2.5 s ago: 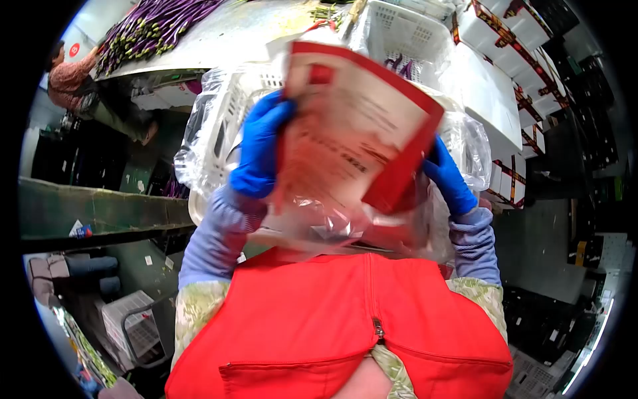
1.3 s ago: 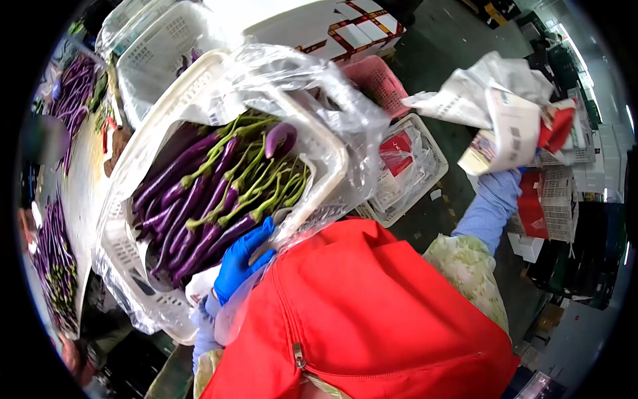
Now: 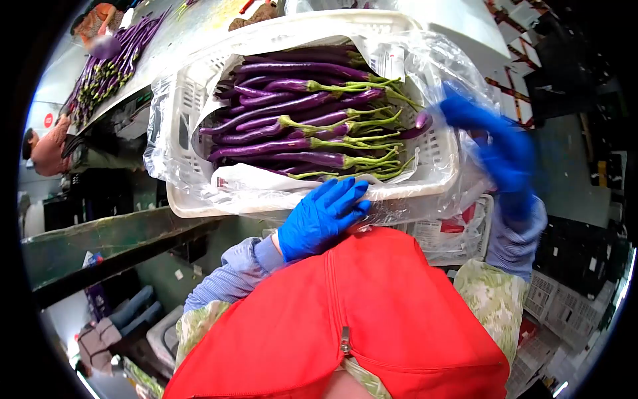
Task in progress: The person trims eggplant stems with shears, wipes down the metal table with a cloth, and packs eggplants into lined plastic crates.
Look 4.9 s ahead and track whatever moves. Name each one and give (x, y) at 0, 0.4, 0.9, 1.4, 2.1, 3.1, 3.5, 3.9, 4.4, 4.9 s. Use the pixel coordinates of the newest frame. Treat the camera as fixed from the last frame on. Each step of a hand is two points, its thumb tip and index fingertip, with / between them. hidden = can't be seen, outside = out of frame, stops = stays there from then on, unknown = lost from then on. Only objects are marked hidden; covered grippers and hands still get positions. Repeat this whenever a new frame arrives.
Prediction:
white lined plastic crate: (309, 118) (280, 114) (311, 111) (305, 118) (273, 116) (269, 105) (286, 115) stops
left hand: (348, 223)/(366, 204) (238, 222)/(246, 205) (187, 91)/(181, 68) (178, 73)/(193, 75) (198, 177)/(187, 142) (186, 212)/(185, 208) (183, 169)/(188, 169) (193, 145)/(198, 147) (178, 145)/(184, 147) (171, 123)/(180, 123)
right hand: (473, 145)/(456, 103) (398, 96)/(396, 73) (426, 44)/(424, 21) (403, 30)/(399, 33) (302, 151)/(295, 97) (332, 206)/(339, 199) (285, 196)/(291, 188) (387, 147)/(396, 140) (390, 147)/(399, 141) (367, 151)/(379, 146)

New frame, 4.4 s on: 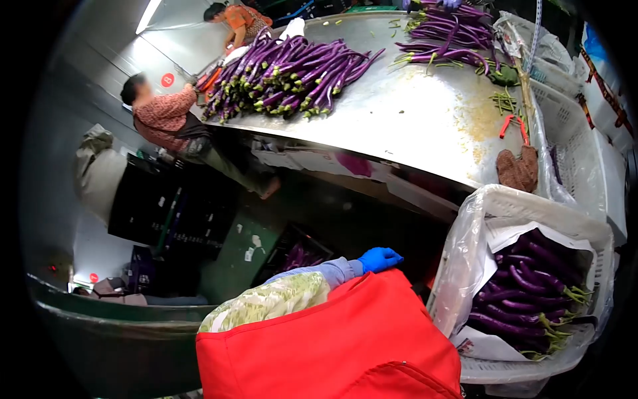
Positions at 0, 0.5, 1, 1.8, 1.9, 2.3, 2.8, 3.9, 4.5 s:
bunch of purple eggplants: hidden hidden hidden (544, 282) (539, 289) (547, 290) (550, 291) (556, 278) (593, 265)
left hand: (400, 261)/(398, 261) (412, 239)/(415, 239) (454, 176)/(454, 187) (540, 273)/(565, 279) (548, 267)/(569, 267) (559, 276)/(571, 258) (554, 276)/(563, 250) (565, 271)/(563, 274) (614, 254)/(612, 276)
right hand: (560, 329)/(565, 325) (551, 332)/(556, 328) (481, 377)/(486, 379) (542, 334)/(531, 354) (541, 334)/(529, 356) (535, 316)/(522, 345) (533, 322)/(532, 315) (537, 311)/(532, 294) (542, 362)/(548, 346)

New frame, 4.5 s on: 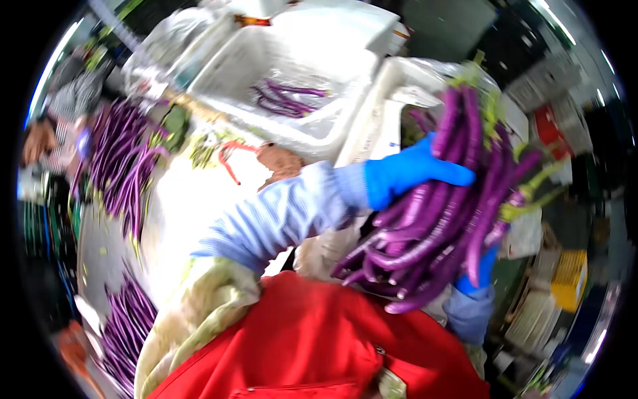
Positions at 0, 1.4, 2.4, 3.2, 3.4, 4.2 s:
bunch of purple eggplants: (454, 204) (166, 238) (175, 241) (188, 240) (182, 249) (188, 224)
left hand: (473, 180)/(478, 153) (143, 239)/(153, 218) (142, 208)/(156, 201) (164, 238)/(157, 224) (159, 257)/(156, 245) (163, 251)/(149, 231)
right hand: (495, 233)/(482, 217) (183, 243)/(178, 249) (182, 278)/(195, 292) (257, 304)/(253, 287) (272, 300)/(267, 284) (328, 289)/(327, 260)

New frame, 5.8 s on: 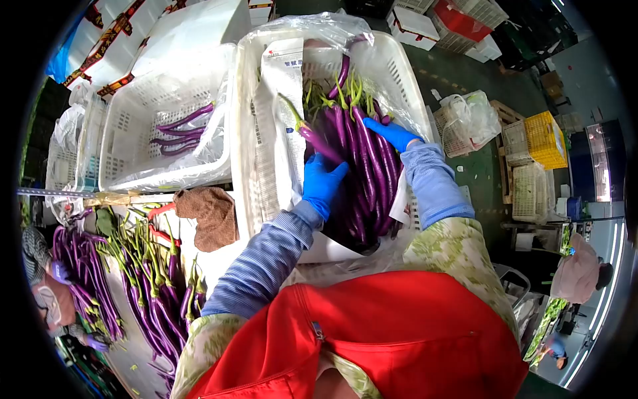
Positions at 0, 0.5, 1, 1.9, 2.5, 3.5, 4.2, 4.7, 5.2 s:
bunch of purple eggplants: (357, 165) (360, 168) (356, 169) (361, 173) (358, 178) (358, 177) (350, 179) (355, 174) (382, 185)
left hand: (344, 163)/(333, 147) (345, 158)/(344, 151) (338, 160)/(339, 160) (350, 163)/(325, 151) (355, 162)/(336, 149) (356, 155)/(352, 144) (337, 148)/(344, 143) (340, 151)/(354, 148) (335, 357)/(356, 189)
right hand: (364, 121)/(365, 124) (373, 147)/(377, 142) (401, 107)/(389, 105) (377, 150)/(375, 150) (365, 167)/(371, 168) (361, 146)/(356, 153) (373, 157)/(353, 167) (387, 159)/(359, 166) (426, 215)/(365, 216)

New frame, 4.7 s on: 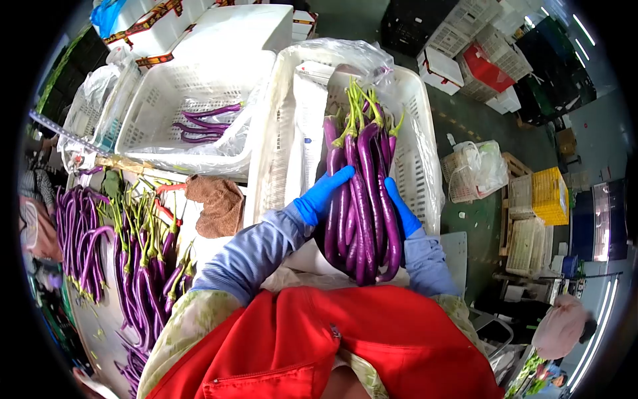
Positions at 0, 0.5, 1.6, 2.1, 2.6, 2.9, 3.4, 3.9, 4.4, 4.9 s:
bunch of purple eggplants: (361, 195) (399, 167) (138, 318) (144, 324) (167, 261) stops
bunch of purple eggplants: hidden hidden (350, 194) (350, 194) (350, 194) (350, 194) (350, 194) (330, 190) stops
left hand: (353, 168)/(365, 170) (331, 294)/(369, 163) (120, 290)/(113, 264) (110, 281)/(101, 262) (218, 349)/(197, 328) (208, 337)/(186, 317) (343, 263)/(347, 223) (306, 182)/(290, 146) (313, 165)/(280, 143) (315, 148)/(290, 140)
right hand: (392, 183)/(367, 185) (419, 219)/(367, 214) (163, 329)/(167, 335) (189, 329)/(191, 333) (214, 321)/(212, 318) (213, 335)/(198, 316) (353, 188)/(365, 185) (350, 177)/(361, 184) (349, 179)/(341, 178) (367, 172)/(347, 178)

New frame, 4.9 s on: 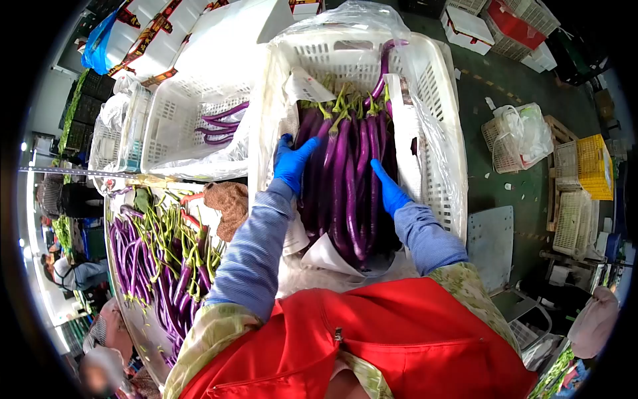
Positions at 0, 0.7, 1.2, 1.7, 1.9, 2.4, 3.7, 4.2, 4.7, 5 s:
bunch of purple eggplants: (344, 180) (345, 182) (358, 181) (355, 232) (230, 296) (178, 325) (186, 314) (189, 309) stops
red-handled shears: (185, 204) (185, 204) (185, 204) (185, 204) (185, 204) (185, 204) (196, 186) (131, 263) (212, 327) (204, 301)
left hand: (319, 141)/(297, 134) (314, 136)/(325, 137) (312, 143)/(337, 140) (208, 322)/(243, 248) (143, 382)/(123, 328) (146, 344)/(141, 314) (169, 321)/(141, 307) (159, 318)/(144, 302) (155, 302)/(143, 287) (151, 292)/(142, 282)
right hand: (380, 161)/(363, 167) (380, 158)/(367, 164) (406, 177)/(395, 175) (438, 285)/(435, 249) (304, 353)/(304, 304) (189, 343)/(196, 338) (181, 191)/(184, 187) (140, 270)/(146, 256) (224, 349)/(216, 329) (220, 328)/(211, 313)

